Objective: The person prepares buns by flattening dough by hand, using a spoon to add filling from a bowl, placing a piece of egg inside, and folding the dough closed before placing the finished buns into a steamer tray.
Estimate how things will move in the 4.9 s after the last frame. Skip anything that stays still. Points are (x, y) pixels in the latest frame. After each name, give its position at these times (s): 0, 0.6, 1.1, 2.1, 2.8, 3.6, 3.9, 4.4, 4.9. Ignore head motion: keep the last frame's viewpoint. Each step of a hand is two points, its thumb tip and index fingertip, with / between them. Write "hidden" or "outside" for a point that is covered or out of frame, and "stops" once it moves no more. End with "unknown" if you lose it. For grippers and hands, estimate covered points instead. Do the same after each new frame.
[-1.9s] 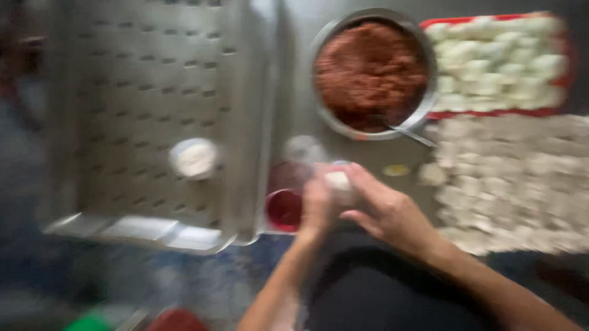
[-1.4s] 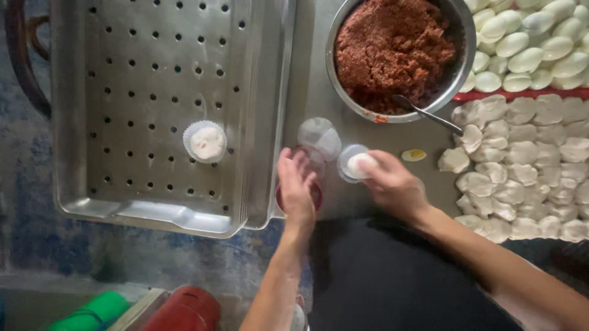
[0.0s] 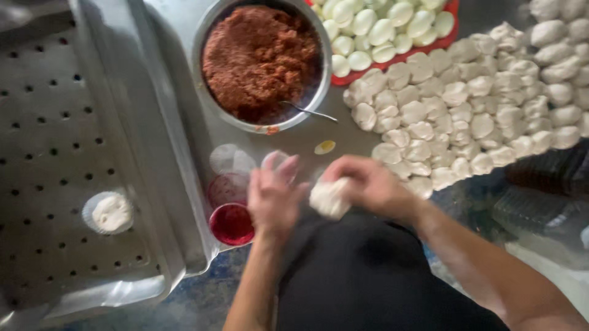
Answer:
white dough piece: (329, 198) (273, 207) (258, 222) (296, 177) (289, 169) (290, 141) (289, 142) (283, 109) (265, 97)
metal spoon: (308, 111) (308, 111) (308, 111) (308, 111) (311, 97) (308, 111) (317, 100) (312, 82) (306, 95)
left hand: (255, 172)/(279, 153) (214, 169)/(260, 109) (211, 198)/(245, 148) (294, 164)/(300, 152) (290, 170)/(288, 155) (291, 140)/(292, 130) (291, 142)/(292, 130) (281, 108)/(286, 101) (241, 91)/(262, 84)
right hand: (337, 188)/(331, 182) (229, 207)/(245, 135) (288, 201)/(286, 187) (304, 165)/(293, 144) (338, 111)/(333, 102) (327, 113)/(315, 111) (333, 103)/(322, 101) (334, 92)/(321, 89) (343, 114)/(322, 95)

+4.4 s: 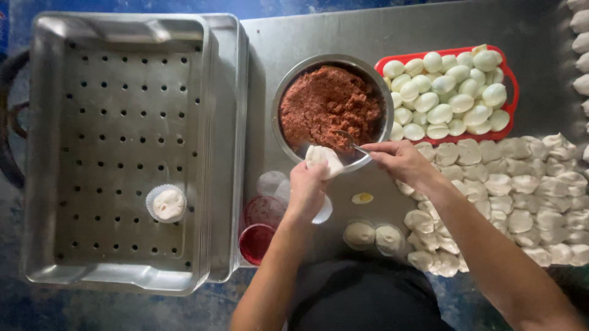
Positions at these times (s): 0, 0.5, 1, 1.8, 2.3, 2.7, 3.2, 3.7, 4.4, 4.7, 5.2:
white dough piece: (324, 162) (312, 150) (295, 195) (301, 169) (310, 194) (319, 180) (323, 164) (324, 172) (322, 181) (315, 195) (329, 213)
metal spoon: (355, 146) (351, 159) (318, 168) (339, 173) (334, 165) (333, 164) (346, 162) (356, 159) (346, 158) (360, 169) (360, 169)
left hand: (323, 161)/(328, 156) (294, 142)/(313, 140) (280, 185)/(291, 179) (281, 160)/(295, 154) (300, 186)/(307, 184) (302, 168)/(316, 168) (322, 161)/(317, 152) (311, 164)/(316, 156) (313, 175)/(320, 165) (315, 197)/(315, 182) (328, 212)/(330, 199)
right hand: (373, 157)/(361, 152) (378, 179)/(363, 159) (339, 173)/(331, 170) (372, 191)/(359, 172) (353, 173)/(346, 167) (361, 176)/(349, 167) (366, 193)/(360, 168) (376, 191)/(368, 170) (361, 165)/(356, 159) (378, 201)/(375, 193) (364, 208)/(367, 196)

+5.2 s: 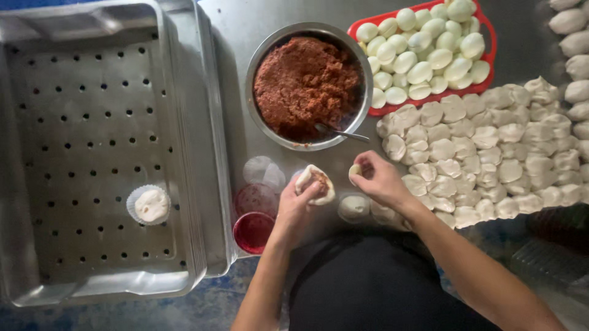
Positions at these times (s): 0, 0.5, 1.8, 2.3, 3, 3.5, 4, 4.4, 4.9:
white dough piece: (316, 185) (326, 186) (347, 180) (356, 190) (357, 198) (346, 184) (348, 182) (341, 195) (350, 201)
boiled egg piece: (355, 171) (328, 180) (344, 177) hidden hidden hidden hidden hidden hidden
left hand: (315, 183)/(316, 171) (327, 185)/(329, 172) (344, 184)/(344, 161) (353, 194)/(359, 172) (360, 211)/(351, 157) (336, 189)/(331, 162) (329, 187)/(334, 161) (318, 223)/(325, 162) (342, 211)/(349, 169)
right hand: (350, 175)/(352, 163) (338, 185)/(340, 175) (367, 187)/(367, 174) (374, 197)/(374, 186) (363, 205)/(359, 193) (354, 197)/(352, 175) (352, 191)/(354, 181) (358, 196)/(354, 180) (363, 206)/(362, 191)

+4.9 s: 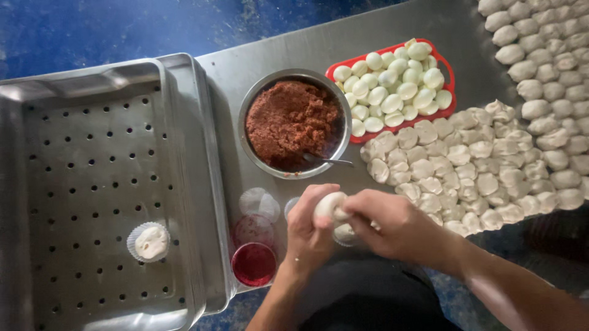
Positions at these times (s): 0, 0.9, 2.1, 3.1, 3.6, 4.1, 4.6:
white dough piece: (331, 210) (329, 201) (328, 213) (349, 197) stops
white dough piece: (378, 170) (378, 170) (378, 170) (379, 167) (349, 224) (326, 223) (316, 228)
left hand: (327, 221)/(333, 187) (290, 194)/(328, 176) (287, 235)/(291, 229) (275, 222)/(284, 219) (296, 197)/(321, 183) (277, 199)/(316, 151) (290, 176)/(308, 148)
right hand: (349, 220)/(347, 206) (343, 205)/(344, 196) (331, 224)/(324, 203) (368, 179)/(371, 164) (359, 218)/(352, 212) (334, 182)/(329, 135) (334, 220)/(323, 201)

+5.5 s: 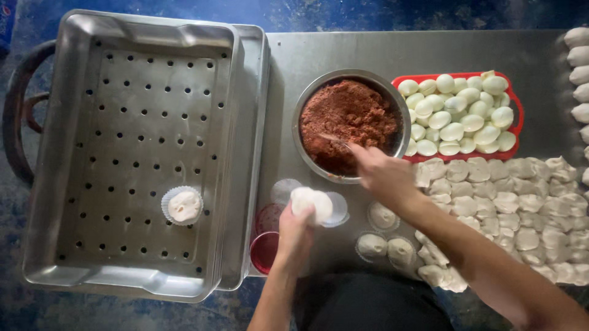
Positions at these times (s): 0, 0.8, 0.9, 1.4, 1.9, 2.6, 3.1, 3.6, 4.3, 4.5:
white dough piece: (311, 204) (323, 176) (333, 161) (336, 153) (333, 164) (333, 182) (350, 185) (336, 189) (331, 184) (337, 185)
metal spoon: (339, 142) (356, 160) (347, 157) (361, 154) (364, 155) (382, 161) (382, 161) (380, 161) (357, 167) (362, 169)
boiled egg piece: hidden hidden hidden hidden hidden hidden (448, 126) (382, 177) hidden hidden
left hand: (313, 207)/(311, 193) (312, 168)/(321, 162) (310, 154)/(326, 147) (324, 147)/(326, 138) (313, 159)/(321, 149) (315, 181)/(321, 169) (322, 179)/(342, 174) (324, 190)/(327, 179) (323, 182)/(323, 175) (327, 181)/(331, 174)
right hand: (364, 167)/(358, 152) (369, 169)/(360, 157) (367, 172)/(357, 153) (384, 182)/(376, 158) (386, 176)/(378, 162) (440, 128)/(443, 130) (436, 130)/(458, 126) (401, 169)/(399, 161) (373, 177)/(367, 175) (383, 183)/(376, 176)

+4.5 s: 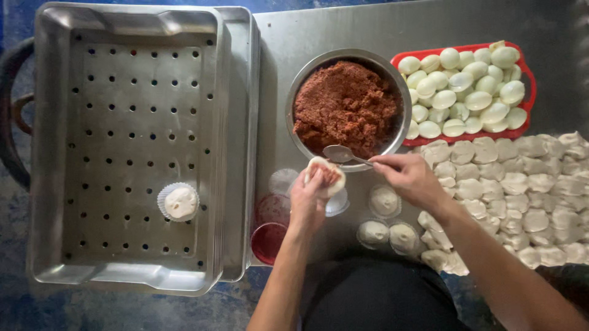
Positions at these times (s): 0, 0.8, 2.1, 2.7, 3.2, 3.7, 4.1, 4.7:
white dough piece: (325, 177) (313, 174) (328, 194) (327, 196) (340, 210) (353, 197) (361, 196) (367, 210)
metal spoon: (352, 157) (341, 152) (374, 137) stops
boiled egg piece: hidden hidden hidden (377, 178) (365, 189) (367, 190) (375, 196) (364, 207)
left hand: (318, 170)/(322, 163) (306, 167)/(307, 160) (323, 188)/(323, 177) (326, 191)/(326, 180) (343, 207)/(344, 198) (359, 194)/(356, 187) (359, 188)/(364, 182) (365, 212)/(371, 188)
right hand: (376, 169)/(369, 162) (364, 155)/(357, 154) (366, 165)/(377, 149) (373, 188)/(378, 172) (364, 192)/(365, 179) (373, 192)/(371, 183) (383, 205)/(381, 186) (390, 213)/(387, 200)

